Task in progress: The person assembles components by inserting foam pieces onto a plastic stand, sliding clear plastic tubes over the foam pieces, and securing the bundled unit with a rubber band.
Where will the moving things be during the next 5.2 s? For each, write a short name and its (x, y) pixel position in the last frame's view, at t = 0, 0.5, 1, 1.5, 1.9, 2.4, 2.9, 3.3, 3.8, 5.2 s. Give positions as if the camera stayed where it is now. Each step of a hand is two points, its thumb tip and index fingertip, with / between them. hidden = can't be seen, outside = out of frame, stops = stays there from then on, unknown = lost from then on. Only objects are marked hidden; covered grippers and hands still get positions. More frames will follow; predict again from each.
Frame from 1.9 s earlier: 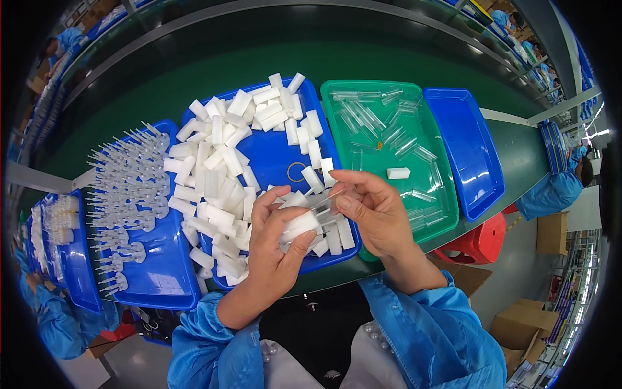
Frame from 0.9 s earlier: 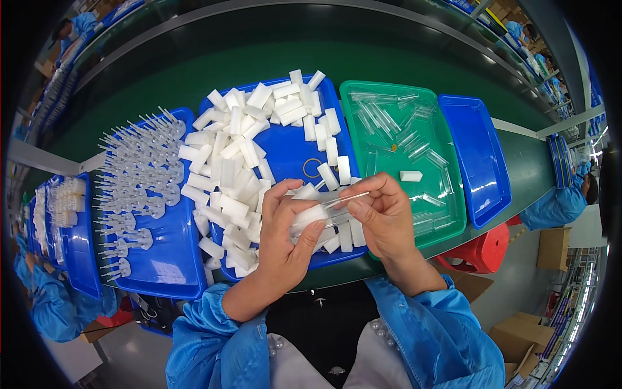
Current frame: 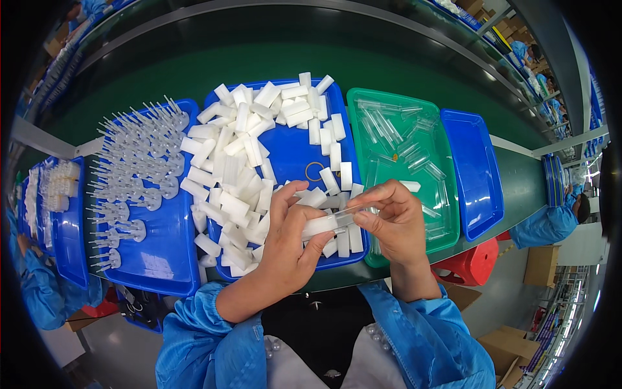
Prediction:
plastic stand with white foam pieces: (315, 224) (318, 223) (332, 227) (321, 240) (317, 227) (317, 225) (315, 221) (314, 220) (308, 218) (322, 219)
clear plastic tube: (352, 215) (328, 230) (340, 241) hidden hidden hidden hidden hidden hidden hidden
clear plastic tube: hidden hidden hidden hidden (377, 160) (390, 190) (361, 205) (351, 209) (344, 206) (331, 222)
left hand: (329, 233)/(322, 215) (326, 242)/(314, 187) (329, 258)/(318, 199) (328, 255)/(329, 237) (328, 241)/(327, 219) (324, 235)/(323, 213) (325, 232)/(325, 210) (324, 231)/(322, 212) (321, 225)/(314, 208) (329, 240)/(322, 199)
right hand: (356, 218)/(362, 200) (339, 227)/(345, 213) (343, 258)/(353, 242) (377, 199)/(378, 188) (382, 167)/(379, 154) (378, 199)/(388, 182) (361, 209)/(370, 168) (353, 213)/(351, 181) (352, 211)/(346, 186) (344, 220)/(348, 205)

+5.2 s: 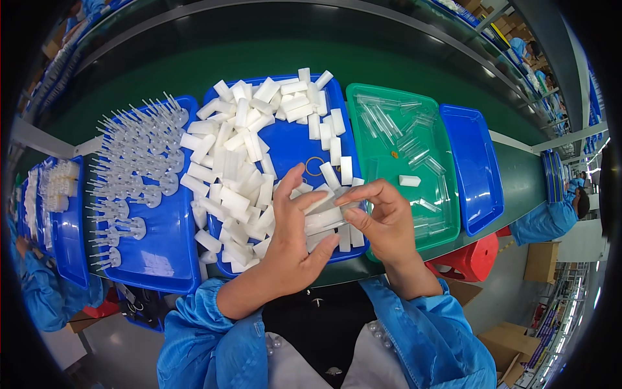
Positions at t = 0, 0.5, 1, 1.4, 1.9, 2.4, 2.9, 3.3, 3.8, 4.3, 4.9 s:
plastic stand with white foam pieces: (321, 214) (324, 221) (325, 236) (324, 224) (312, 214) (312, 215) (313, 215) (310, 213) (307, 212) (308, 216) (316, 213)
clear plastic tube: (330, 217) (330, 233) hidden hidden hidden hidden hidden hidden hidden hidden hidden
clear plastic tube: hidden hidden hidden (376, 123) (375, 141) (379, 192) (354, 193) (349, 195) (345, 203) (344, 211) (343, 208)
left hand: (328, 235)/(321, 194) (328, 253)/(309, 185) (333, 247)/(332, 226) (334, 239)/(326, 220) (322, 225)/(316, 205) (322, 227)/(321, 202) (324, 228)/(322, 205) (322, 222)/(316, 205) (316, 217)/(313, 207) (319, 217)/(318, 212) (329, 227)/(323, 209)
right hand: (344, 215)/(347, 199) (336, 240)/(340, 224) (340, 264)/(343, 244) (375, 134)/(379, 123) (366, 147)/(369, 132) (369, 204)/(370, 185) (354, 199)/(355, 163) (347, 204)/(344, 173) (342, 212)/(343, 180) (343, 220)/(347, 193) (350, 213)/(352, 185)

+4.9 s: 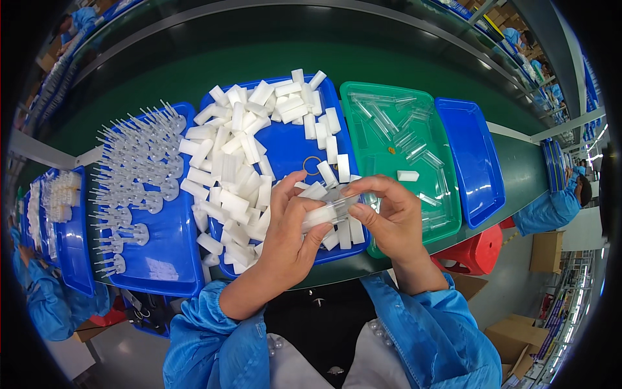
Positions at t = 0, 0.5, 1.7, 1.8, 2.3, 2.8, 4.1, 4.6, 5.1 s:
plastic stand with white foam pieces: (316, 211) (321, 212) (328, 227) (329, 228) (329, 228) (329, 221) (317, 225) (307, 218) (309, 217)
clear plastic tube: (342, 205) (331, 216) (335, 234) (336, 235) (335, 234) (334, 238) hidden hidden hidden
clear plastic tube: hidden hidden hidden hidden hidden hidden (376, 113) (385, 152) (384, 191)
left hand: (329, 224)/(322, 207) (334, 228)/(325, 207) (339, 242)/(330, 222) (340, 243)/(331, 223) (339, 243)/(330, 223) (342, 244)/(327, 221) (324, 234)/(321, 218) (316, 227)/(310, 211) (316, 225)/(312, 208)
right hand: (349, 210)/(350, 182) (341, 217)/(347, 198) (355, 233)/(349, 223) (355, 233)/(350, 224) (353, 234)/(352, 226) (350, 246)/(346, 228) (372, 115)/(377, 107) (379, 162)/(375, 143) (377, 190)/(374, 165)

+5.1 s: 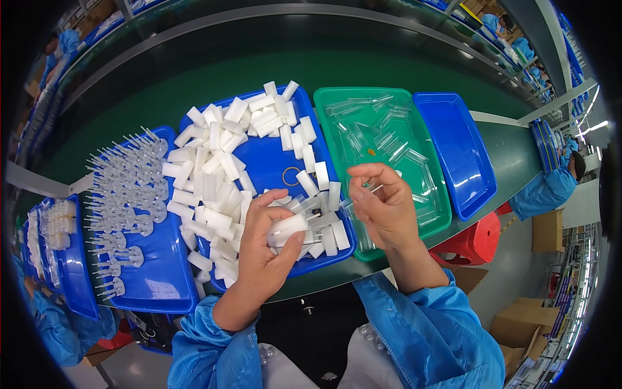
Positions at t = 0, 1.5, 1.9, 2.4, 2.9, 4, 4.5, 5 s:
plastic stand with white foam pieces: (290, 229) (291, 226) (291, 226) (298, 224) (302, 227) (313, 221) (313, 226) (299, 260)
clear plastic tube: (361, 195) (326, 211) (329, 213) (326, 215) (310, 235) (321, 227) hidden hidden
left hand: (298, 236)/(291, 219) (301, 229)/(292, 218) (301, 229)/(297, 220) (307, 234)/(299, 222) (301, 252)/(287, 197) (317, 249)/(298, 197) (298, 228)/(301, 198) (329, 270)/(329, 230)
right hand: (354, 195)/(349, 170) (327, 218)/(327, 195) (326, 221)/(329, 198) (327, 220)/(329, 201) (314, 238)/(315, 222) (329, 230)/(331, 202) (302, 253)/(319, 188) (305, 285)/(278, 238)

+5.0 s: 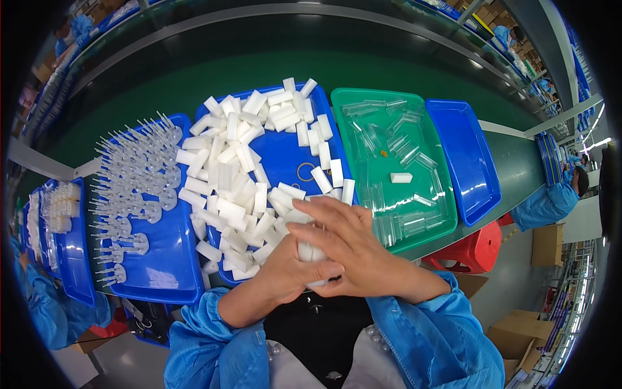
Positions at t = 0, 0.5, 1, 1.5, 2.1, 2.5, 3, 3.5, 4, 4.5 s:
plastic stand with white foam pieces: (313, 255) (288, 235) (279, 231) (322, 261) (301, 244) (329, 251) (345, 247) (324, 225) (323, 225) (330, 224)
yellow rubber band: (306, 172) (306, 172) (307, 220) (373, 207) (335, 275) (360, 249) (337, 266) (325, 224) (326, 227) (331, 223)
left hand: (342, 266)/(344, 227) (314, 238)/(303, 213) (308, 234)/(292, 213) (344, 280)/(341, 222) (332, 255)/(272, 173) (337, 250)/(297, 216) (344, 260)/(319, 194) (309, 209)/(329, 190) (324, 224)/(314, 179) (318, 216)/(317, 183)
right hand: (315, 280)/(295, 230) (303, 172)/(300, 163) (312, 207)/(316, 205) (431, 176)/(383, 183) (392, 303)/(377, 309) (358, 279)/(334, 226) (342, 257)/(339, 228) (335, 260)/(333, 195) (325, 250)/(324, 201) (328, 252)/(332, 195)

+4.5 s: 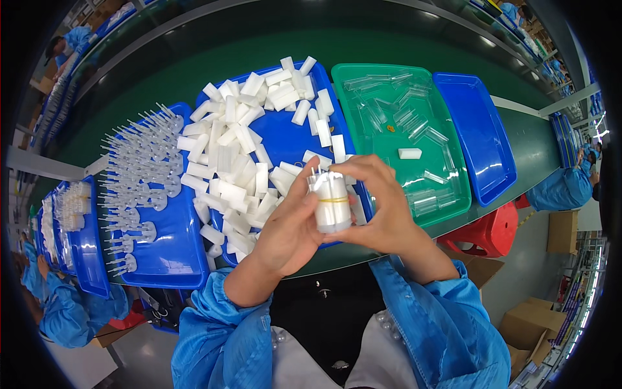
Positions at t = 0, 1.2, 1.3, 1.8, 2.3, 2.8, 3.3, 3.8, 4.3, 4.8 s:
plastic stand with white foam pieces: (330, 201) (343, 196) (343, 195) (340, 196) (342, 194) (342, 197) (342, 198) (352, 199) (346, 199) (343, 200)
yellow rubber band: (332, 200) (342, 191) (342, 190) (341, 194) (342, 192) (342, 196) (342, 200) (352, 201) (346, 201) (343, 200)
left hand: (316, 194)/(317, 160) (320, 198)/(325, 161) (321, 198)/(322, 160) (328, 203)/(310, 159) (324, 201)/(325, 161) (328, 206)/(315, 162) (326, 204)/(323, 163) (325, 203)/(328, 168) (335, 213)/(316, 161) (330, 207)/(324, 165)
right hand: (330, 231)/(330, 171) (338, 237)/(346, 161) (338, 238)/(347, 159) (337, 230)/(343, 166) (335, 234)/(348, 162) (332, 228)/(341, 168) (328, 235)/(347, 165) (337, 233)/(348, 173) (333, 231)/(346, 168) (332, 233)/(342, 170)

